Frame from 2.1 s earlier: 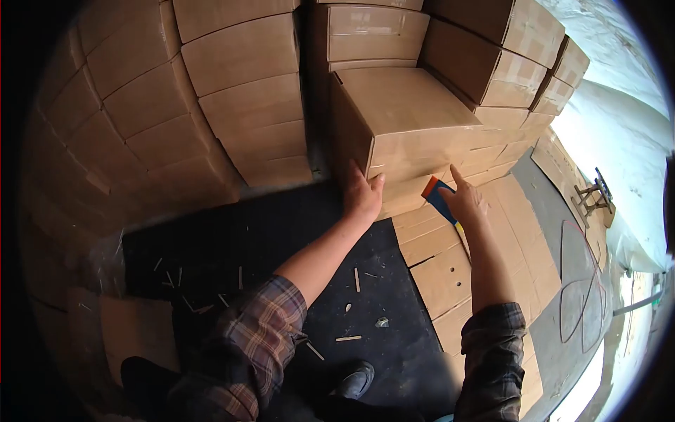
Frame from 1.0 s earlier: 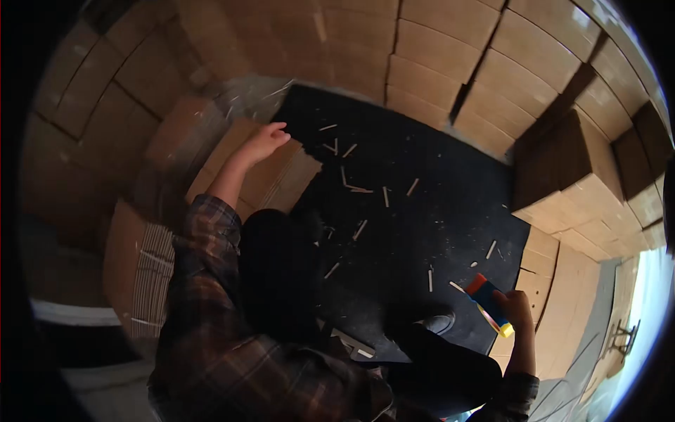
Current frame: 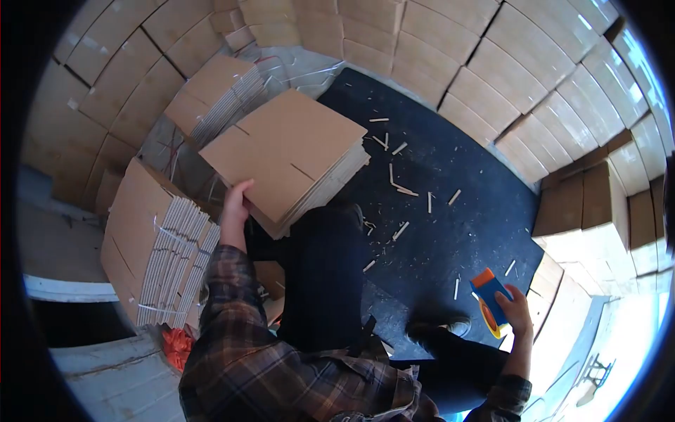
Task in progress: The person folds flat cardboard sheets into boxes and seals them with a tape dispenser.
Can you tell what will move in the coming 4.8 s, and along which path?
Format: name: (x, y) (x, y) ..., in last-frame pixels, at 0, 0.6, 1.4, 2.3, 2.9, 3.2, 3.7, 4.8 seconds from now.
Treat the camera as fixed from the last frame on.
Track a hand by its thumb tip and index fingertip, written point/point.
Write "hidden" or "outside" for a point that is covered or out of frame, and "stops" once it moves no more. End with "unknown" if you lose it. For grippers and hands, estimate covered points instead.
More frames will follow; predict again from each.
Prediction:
blue and orange tape dispenser: (491, 300) (502, 292) (486, 302) (518, 314) (490, 324) (489, 324) (487, 321) (494, 318)
foldable brown cardboard box: (283, 151) (457, 167) (452, 266) (454, 260) (451, 267) (447, 263) (448, 265) (445, 271)
left hand: (251, 179)/(251, 175) (449, 233)/(450, 205) (467, 296)/(467, 270) (444, 250)/(446, 239) (445, 326)/(455, 310) (449, 298)/(441, 294) (474, 289)/(491, 268) (473, 266)/(475, 268)
right hand: (498, 294)/(504, 286) (509, 285)/(515, 268) (487, 281)/(486, 281) (495, 290)/(496, 287) (475, 302)/(474, 307) (475, 303)/(474, 308) (472, 300)/(471, 306) (479, 292)/(480, 298)

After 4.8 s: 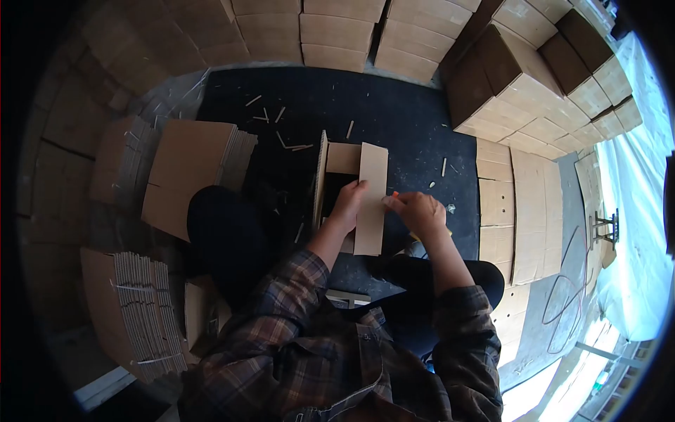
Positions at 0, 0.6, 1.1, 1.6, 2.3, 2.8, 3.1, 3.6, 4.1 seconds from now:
blue and orange tape dispenser: (422, 218) (418, 199) (418, 202) (417, 203) (377, 158) (350, 155) stops
left hand: (369, 178)/(378, 179) (329, 180)/(320, 157) (361, 191)/(350, 165) (360, 193)/(350, 170) (360, 206)/(354, 181) (339, 193)/(338, 184) (302, 158)/(324, 165) (306, 146)/(324, 154) (320, 146)/(328, 155)
right hand: (386, 199)/(397, 205) (372, 183)/(384, 189) (371, 185)/(384, 191) (370, 183)/(384, 192) (382, 149)/(396, 148) (345, 142)/(365, 149) (343, 141)/(364, 148) (343, 143)/(366, 146) (348, 139)/(367, 147)

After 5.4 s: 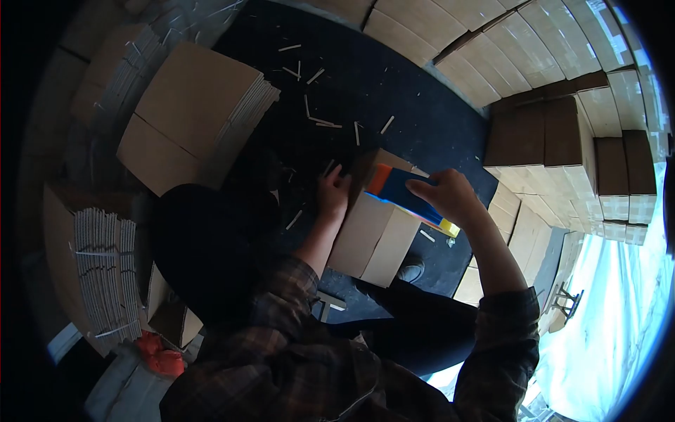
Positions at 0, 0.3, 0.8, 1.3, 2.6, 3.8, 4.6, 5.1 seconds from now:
blue and orange tape dispenser: (409, 196) (412, 197) (419, 202) (430, 206) (439, 222) (421, 289) (402, 271) (399, 270)
foldable brown cardboard box: (377, 222) (377, 222) (385, 224) (384, 222) (390, 219) (387, 226) stops
left hand: (349, 178)/(343, 174) (349, 176)/(354, 182) (399, 257)/(400, 218) (407, 255)/(409, 214) (408, 256)/(409, 220) (385, 250)/(389, 254) (321, 212)/(321, 215) (328, 217)/(326, 208)
right hand: (406, 186)/(427, 195) (408, 183)/(428, 194) (411, 181)/(429, 191) (423, 200)/(432, 200) (435, 213)/(441, 209) (433, 292)/(430, 282) (400, 264)/(419, 272) (397, 262)/(419, 270)

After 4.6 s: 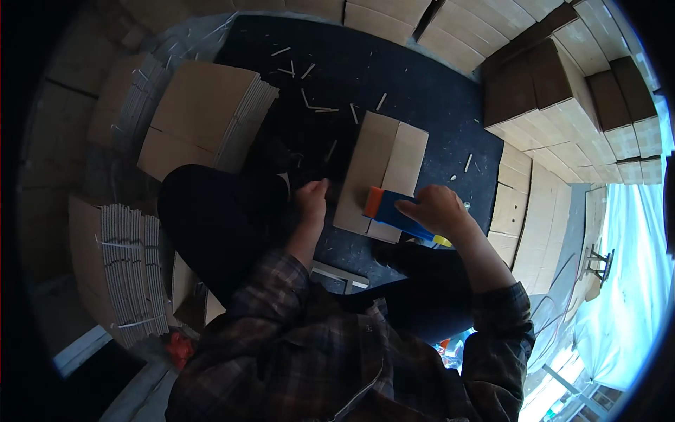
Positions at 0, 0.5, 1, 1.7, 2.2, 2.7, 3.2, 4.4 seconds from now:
blue and orange tape dispenser: (403, 214) (400, 212) (404, 214) (474, 236) (431, 220) (434, 224) (449, 168) (464, 188)
foldable brown cardboard box: (382, 176) (381, 177) (389, 179) (394, 179) (397, 179) (382, 178) (387, 172) (385, 181)
left hand: (325, 179)/(326, 184) (331, 181)/(330, 177) (375, 228)/(366, 174) unknown
right hand: (398, 205)/(421, 215) (395, 203)/(421, 212) (396, 203)/(421, 209) (477, 237)/(483, 233) (427, 215)/(438, 217) (406, 206)/(408, 206) (427, 153)/(438, 163) (461, 177)/(470, 190)

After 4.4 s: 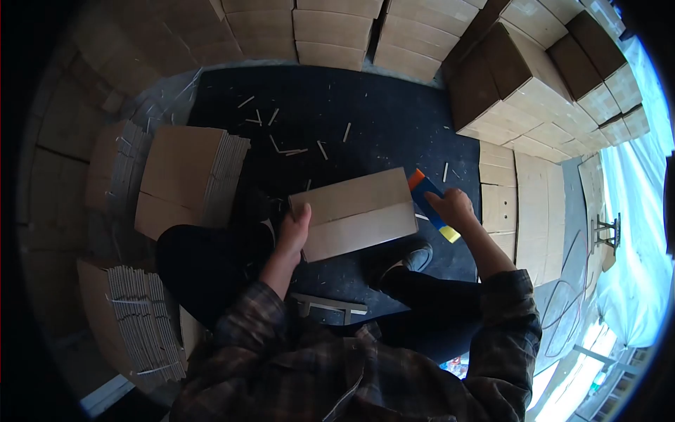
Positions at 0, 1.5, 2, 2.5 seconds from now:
blue and orange tape dispenser: (432, 204) (358, 228) (348, 219) (339, 213)
left hand: (308, 203)/(303, 207) (319, 199)/(322, 204) (265, 183)/(265, 189) (268, 184)/(268, 190)
right hand: (426, 194)/(440, 203) (360, 230)/(377, 222) (341, 216)/(368, 219) (328, 205)/(356, 211)

